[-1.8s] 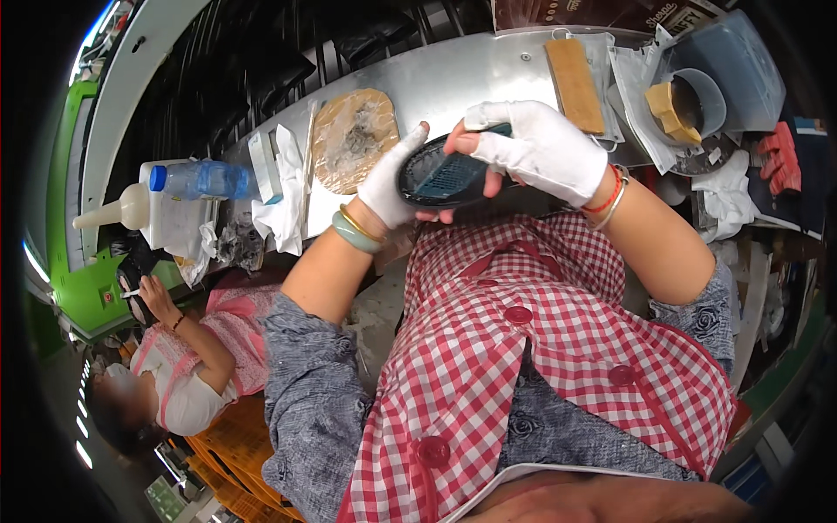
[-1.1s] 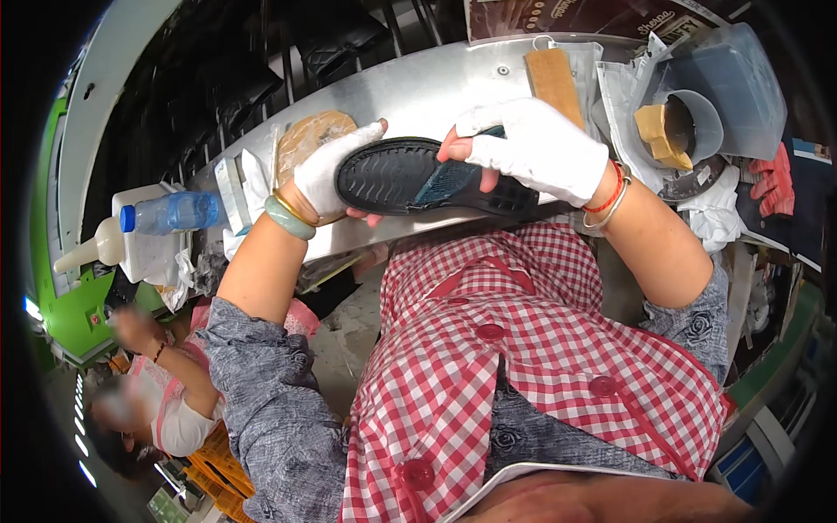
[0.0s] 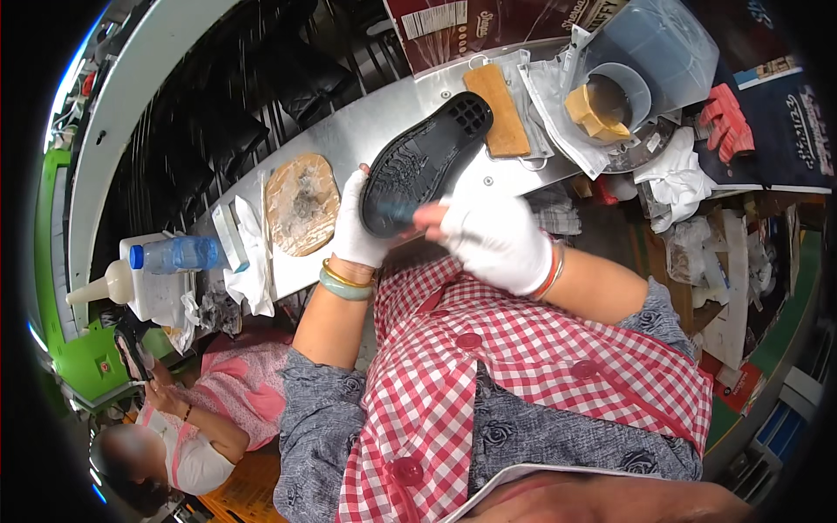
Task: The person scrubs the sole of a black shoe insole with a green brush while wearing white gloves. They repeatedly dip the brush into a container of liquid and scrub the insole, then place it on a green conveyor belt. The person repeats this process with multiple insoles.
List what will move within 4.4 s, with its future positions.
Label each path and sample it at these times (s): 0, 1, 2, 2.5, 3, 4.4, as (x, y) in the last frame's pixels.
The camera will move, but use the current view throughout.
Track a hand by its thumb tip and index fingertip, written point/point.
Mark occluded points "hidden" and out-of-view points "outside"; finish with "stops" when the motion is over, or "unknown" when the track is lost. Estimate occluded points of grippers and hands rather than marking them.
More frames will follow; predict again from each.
teal textured brush: (418, 214) (559, 109) (440, 115) (435, 128) (439, 122) (631, 111)
black shoe sole: hidden (73, 111) (73, 111) (73, 111) hidden (447, 165)
left hand: (350, 164)/(398, 160) (446, 31)/(463, 15) (437, 179)/(444, 165) (181, 57)/(164, 38) unknown
right hand: (449, 224)/(435, 208) (583, 144)/(585, 116) (458, 153)/(443, 128) (457, 164)/(439, 140) (455, 163)/(442, 142) (655, 100)/(640, 99)

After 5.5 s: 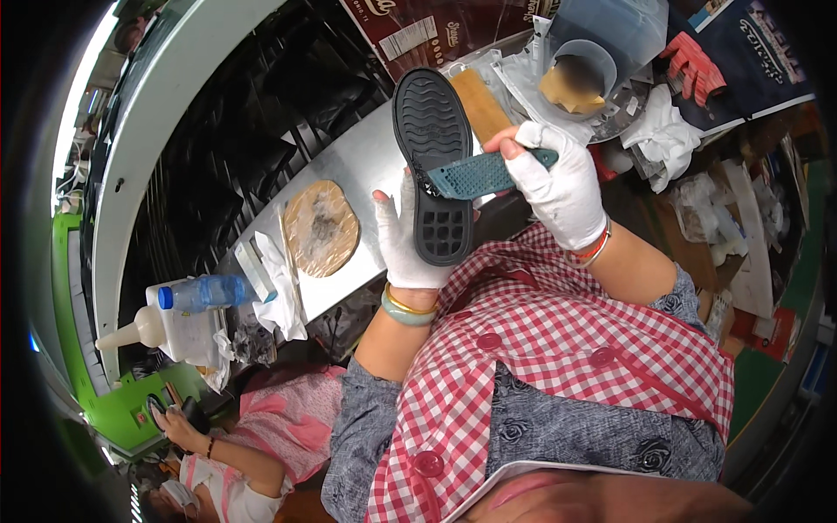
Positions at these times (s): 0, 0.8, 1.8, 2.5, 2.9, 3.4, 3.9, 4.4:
teal textured brush: (484, 174) (476, 226) (467, 239) (613, 80) (602, 81) (491, 156) (492, 136) (499, 93)
black shoe sole: (435, 163) (455, 173) (486, 247) (383, 170) (412, 201) (430, 146) (446, 153) (463, 159)
left hand: (367, 197)/(424, 162) (379, 188)/(443, 161) (416, 176)/(484, 205) (333, 192)/(373, 160) (380, 220)/(422, 202) (389, 176)/(446, 150) (411, 191)/(465, 156) (426, 208)/(478, 170)
right hand: (502, 143)/(492, 152) (488, 204)/(482, 208) (470, 218)/(467, 225) (632, 64)/(619, 64) (620, 64)/(609, 65) (526, 124)/(501, 132) (520, 113)/(500, 115) (530, 69)/(512, 77)

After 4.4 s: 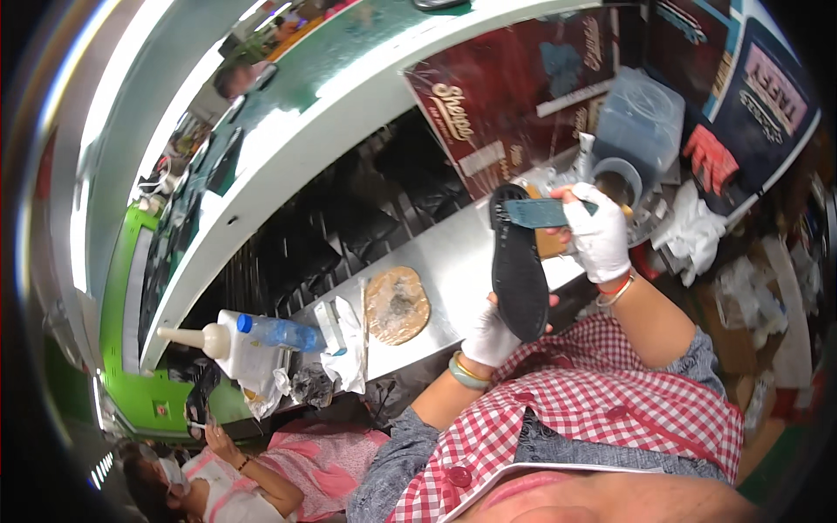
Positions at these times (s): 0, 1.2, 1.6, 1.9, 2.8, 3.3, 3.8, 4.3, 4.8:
teal textured brush: (543, 213) (521, 307) (489, 316) (475, 306) (499, 288) (531, 254) (520, 249) (517, 263) (521, 282)
black shoe sole: (518, 263) (505, 268) (503, 305) (484, 312) (483, 306) (487, 299) (477, 264) (463, 259) (460, 256)
left hand: (488, 295)/(529, 272) (460, 281)/(512, 276) (459, 280)/(504, 294) (463, 276)/(496, 290) (454, 270)/(472, 290) (447, 270)/(479, 285) (433, 269)/(475, 265) (440, 281)/(464, 260) (445, 284)/(458, 264)
right hand: (563, 195)/(552, 200) (533, 286)/(526, 294) (494, 296)/(490, 304) (473, 288)/(472, 298) (498, 268)/(497, 279) (538, 241)/(529, 246) (536, 242)/(527, 234) (533, 247)/(525, 247) (529, 268)/(526, 270)

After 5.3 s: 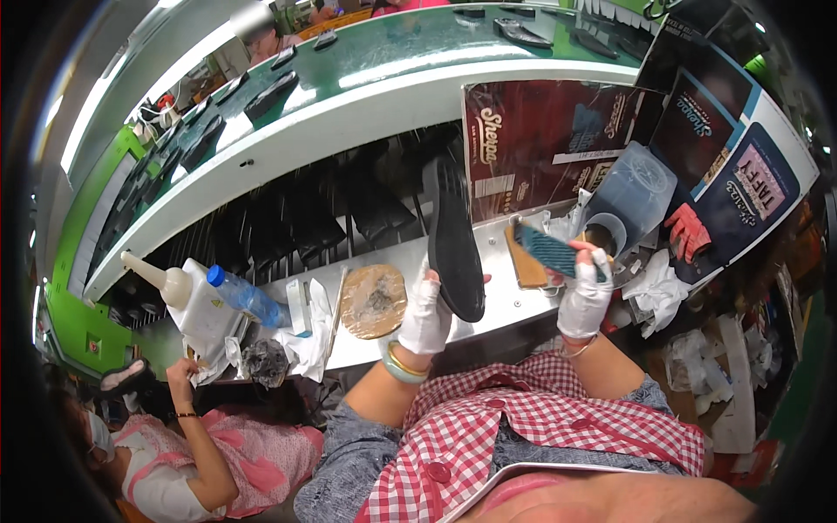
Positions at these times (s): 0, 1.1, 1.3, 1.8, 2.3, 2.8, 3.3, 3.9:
teal textured brush: (552, 252) (568, 250) (569, 257) (574, 264) (585, 255) (617, 241) (617, 243) (599, 258)
black shoe sole: (271, 95) (271, 95) (271, 95) (273, 93) (412, 212) (456, 294) (495, 270) (496, 281)
left hand: (428, 268)/(455, 239) (276, 111)/(264, 98) (276, 111)/(263, 100) (270, 99)/(250, 101) (390, 289)/(377, 256) (421, 301)/(451, 303) (463, 283)/(484, 279) (452, 281)/(489, 285)
right hand: (585, 251)/(571, 246) (606, 246)/(587, 241) (607, 253)/(590, 249) (612, 260)/(593, 256) (620, 247)/(608, 249) (638, 226)/(630, 229) (630, 230)/(625, 232) (627, 243)/(614, 248)

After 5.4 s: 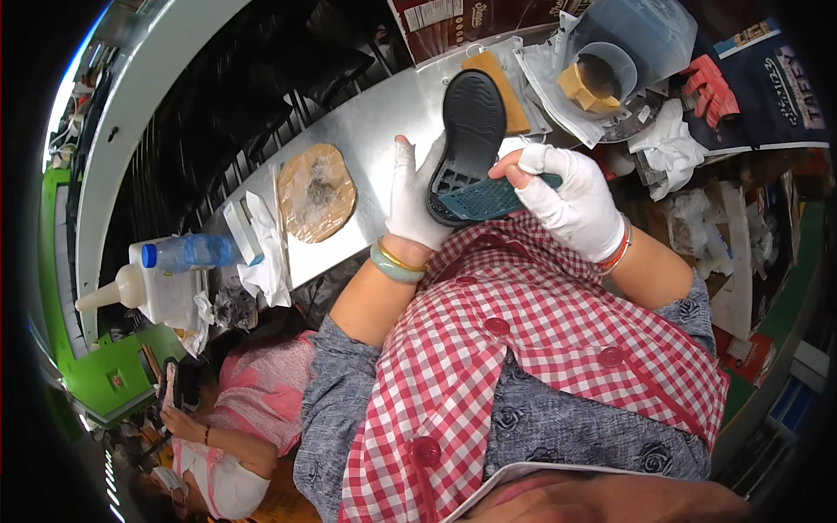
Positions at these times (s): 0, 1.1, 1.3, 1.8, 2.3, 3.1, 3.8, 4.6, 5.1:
teal textured brush: (492, 197) (494, 211) (534, 182) (625, 87) (590, 113) (532, 115) (521, 133) (467, 203) (400, 187)
black shoe sole: (467, 146) (477, 220) (474, 193) (416, 166) (444, 122) (470, 118) (470, 126) (454, 153) (409, 191)
left hand: (396, 140)/(467, 128) (427, 139)/(484, 182) (417, 143)/(461, 163) (368, 187)/(417, 173) (396, 150)/(437, 134) (436, 168)/(476, 134) (429, 170)/(473, 141) (388, 165)/(448, 163) (371, 155)/(409, 164)
right hand: (511, 175)/(501, 179) (508, 179)/(502, 191) (570, 144)/(554, 154) (644, 73)/(632, 77) (637, 91)/(613, 94) (564, 99)/(541, 99) (554, 111)/(532, 116) (483, 178)/(470, 185) (397, 164)/(395, 172)

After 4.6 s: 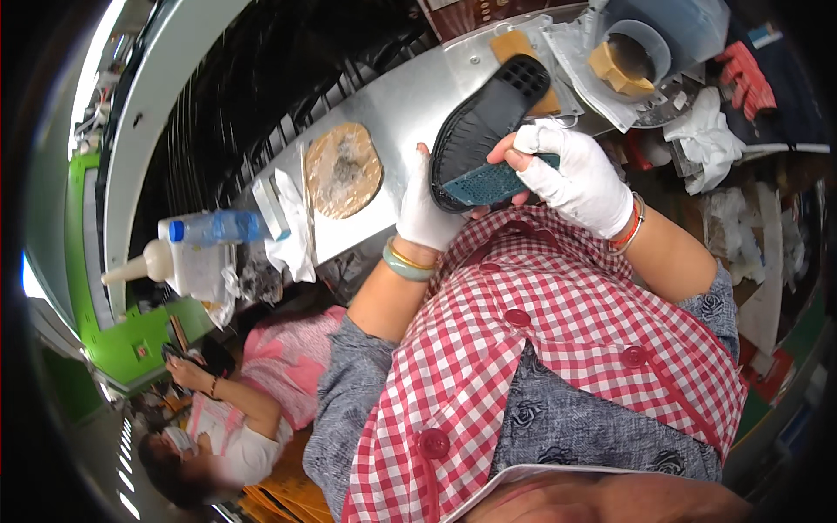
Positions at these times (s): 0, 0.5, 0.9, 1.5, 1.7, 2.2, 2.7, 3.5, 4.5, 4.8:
teal textured brush: (492, 182) (424, 164) (446, 156) (500, 147) (536, 151) (449, 167) (590, 50) (478, 71) stops
black shoe sole: (484, 132) (438, 170) (459, 161) (453, 157) (454, 159) (471, 107) (440, 66) hidden hidden hidden
left hand: (416, 143)/(477, 142) (399, 133)/(438, 142) (405, 112)/(427, 152) (405, 100)/(419, 153) (404, 105)/(424, 161) (398, 111)/(451, 117) (354, 135)/(433, 92) (728, 338)/(719, 328) (525, 490)/(646, 487) (548, 462)/(669, 460)
right hand: (508, 156)/(495, 164) (420, 140)/(420, 149) (442, 127)/(440, 134) (507, 116)/(502, 127) (546, 118)/(536, 129) (487, 164)/(472, 153) (619, 81)/(612, 56) (501, 112)/(494, 91) (498, 105)/(494, 80) (496, 106)/(493, 80)

